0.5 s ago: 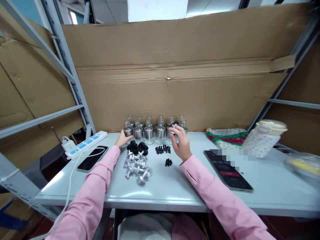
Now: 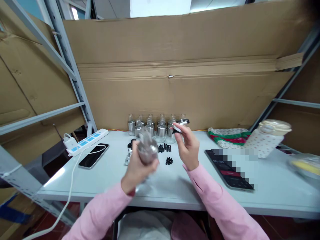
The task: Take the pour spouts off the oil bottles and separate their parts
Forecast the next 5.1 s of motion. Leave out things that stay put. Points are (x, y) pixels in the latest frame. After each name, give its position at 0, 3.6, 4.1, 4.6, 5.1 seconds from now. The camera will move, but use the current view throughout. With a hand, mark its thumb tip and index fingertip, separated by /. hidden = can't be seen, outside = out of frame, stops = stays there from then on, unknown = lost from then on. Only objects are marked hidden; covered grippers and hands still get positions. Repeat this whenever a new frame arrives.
glass oil bottle with steel sleeve: (147, 151) (128, 130) (132, 129) (130, 131) (130, 131)
silver pour spout with black fittings: (179, 126) (121, 112) (126, 118) (129, 118) (129, 118)
left hand: (156, 157)/(146, 144) (125, 114)/(120, 112) (128, 120)/(126, 118) (130, 128)/(125, 121) (138, 141)/(142, 140)

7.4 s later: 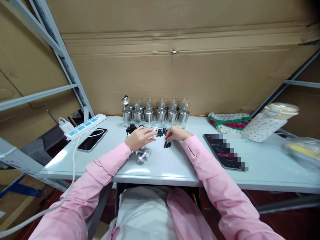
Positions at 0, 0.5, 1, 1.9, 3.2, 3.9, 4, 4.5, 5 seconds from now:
silver pour spout body: (155, 130) (156, 131) (157, 131) (158, 134) (159, 121) (155, 127) (155, 128) (156, 131) (152, 127)
small black spout cap: (166, 141) (162, 126) (160, 129) (160, 130) hidden hidden hidden hidden hidden
round black stopper: hidden hidden hidden hidden (132, 127) (151, 127) (151, 128) (152, 132) (149, 131)
left hand: (156, 140)/(157, 134) (157, 142)/(157, 135) (157, 142)/(159, 135) (158, 144)/(162, 136) (134, 127)/(135, 127) (148, 128)/(146, 129) (148, 129)/(146, 129) (152, 137)/(154, 127) (151, 136)/(149, 127)
right hand: (168, 140)/(167, 140) (162, 128)/(161, 125) (161, 130)/(160, 127) (162, 130)/(156, 132) (162, 121)/(161, 121) (157, 130)/(157, 127) (156, 131)/(157, 128) (157, 131)/(156, 129) (154, 129)/(153, 125)

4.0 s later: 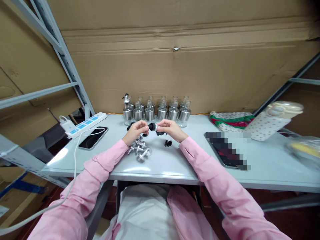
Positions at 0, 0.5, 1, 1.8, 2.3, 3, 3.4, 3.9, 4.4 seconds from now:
round black stopper: (151, 126) (153, 130) (150, 129) (150, 128) (151, 129) (151, 130) (151, 129) (150, 132) (149, 134)
left hand: (149, 127)/(147, 128) (152, 135)/(155, 126) (152, 134)/(149, 126) (152, 133)/(151, 125) (152, 134)/(151, 127) (153, 134)/(152, 128) (152, 133)/(151, 128) (150, 137)/(148, 132) (149, 138)/(148, 134)
right hand: (157, 129)/(158, 126) (158, 129)/(157, 127) (155, 128)/(154, 123) (151, 134)/(148, 124) (151, 136)/(151, 126) (152, 135)/(152, 128) (152, 135)/(149, 127) (151, 137)/(149, 132) (152, 139)/(152, 134)

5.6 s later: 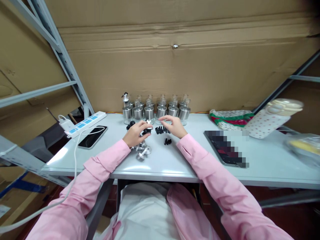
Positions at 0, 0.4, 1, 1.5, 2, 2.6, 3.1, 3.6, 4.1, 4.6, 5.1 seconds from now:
silver pour spout body: (149, 123) (150, 125) (149, 126) (151, 128) (151, 128) (152, 128) (152, 129) (151, 132) (152, 135) (153, 130) (160, 128)
round black stopper: (147, 131) (147, 131) (147, 133) (147, 134) (148, 134) (148, 133) (148, 133) (147, 136) (148, 139) (152, 134) (161, 132)
black spout lever: hidden (163, 129) (159, 123) (153, 124) (152, 125) (153, 124) (153, 124) (153, 127) (154, 131) (155, 125) (158, 122)
left hand: (150, 134)/(152, 128) (148, 133)/(152, 130) (152, 137)/(151, 131) (152, 137)/(152, 133) (152, 138)/(153, 132) (152, 136)/(153, 131) (151, 136)/(152, 132) (150, 138)/(150, 134) (150, 139)/(150, 137) (151, 137)/(151, 129) (148, 133)/(151, 121)
right hand: (162, 122)/(159, 122) (162, 130)/(161, 130) (161, 125)/(162, 126) (155, 128)/(159, 127) (154, 130)/(158, 129) (154, 130)/(158, 128) (154, 131)/(158, 129) (156, 130)/(153, 128) (157, 134)/(152, 133) (157, 129)/(153, 128) (160, 124)/(159, 127)

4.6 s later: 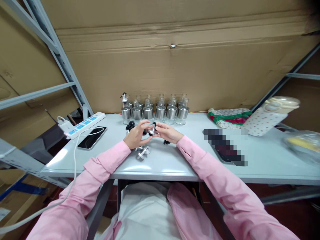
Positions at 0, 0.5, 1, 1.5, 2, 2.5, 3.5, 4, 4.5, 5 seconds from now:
glass oil bottle with steel sleeve: (137, 113) (137, 113) (137, 113) (139, 113) (160, 135) (165, 151) (164, 152) (165, 153) stops
silver pour spout body: (153, 130) (159, 127) (169, 122) (167, 121) (173, 122) (169, 119) (168, 131) (168, 132) (167, 132) (167, 135)
round black stopper: (151, 134) (160, 131) (169, 125) (166, 125) (172, 125) (167, 124) hidden hidden hidden hidden
black spout lever: (154, 125) (157, 121) (169, 118) (170, 117) (175, 118) (174, 119) (169, 123) (168, 126) (169, 126) (169, 129)
left hand: (150, 137)/(150, 128) (148, 132)/(150, 121) (136, 113)/(132, 104) (140, 104)/(136, 97) (163, 119)/(154, 107) (172, 142)/(163, 123) (170, 144)/(163, 133) (169, 143)/(164, 135) (137, 112)/(140, 113) (137, 116)/(136, 116)
right hand: (156, 129)/(152, 128) (159, 123)/(158, 127) (169, 112)/(169, 122) (170, 112)/(169, 120) (172, 111)/(176, 123) (173, 106)/(167, 113) (171, 122)/(161, 121) (170, 120)/(163, 124) (172, 120)/(165, 125) (162, 145)/(157, 125)

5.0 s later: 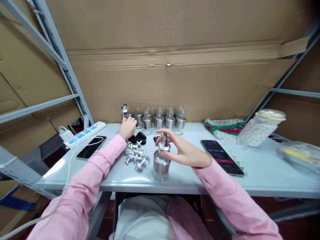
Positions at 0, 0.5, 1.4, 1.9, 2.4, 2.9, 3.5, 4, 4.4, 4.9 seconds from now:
glass oil bottle with steel sleeve: (162, 165) (136, 118) (136, 123) stops
silver pour spout body: (164, 145) (144, 104) (135, 110) stops
black spout lever: (166, 139) (148, 103) (135, 107) stops
silver pour spout body: hidden hidden hidden hidden (145, 159) (149, 145) (153, 140) (152, 136) (153, 136) (154, 140)
silver pour spout body: hidden hidden hidden (139, 164) (139, 164) (139, 164) (147, 165) hidden hidden hidden
left hand: (136, 126)/(136, 125) (122, 128)/(124, 134) (135, 131)/(135, 136) (134, 130)/(136, 133) (137, 137)/(140, 141) (144, 143)/(146, 140) (147, 167)/(151, 167) (155, 145)/(154, 137) (154, 147)/(153, 139) (154, 148)/(155, 142)
right hand: (160, 155)/(155, 135) (142, 111)/(144, 103) (144, 125)/(142, 120) (150, 139)/(149, 141) (147, 160)/(147, 158) (152, 145)/(154, 145) (153, 140)/(155, 140) (156, 141)/(156, 139) (157, 133)/(153, 132) (154, 136)/(154, 136)

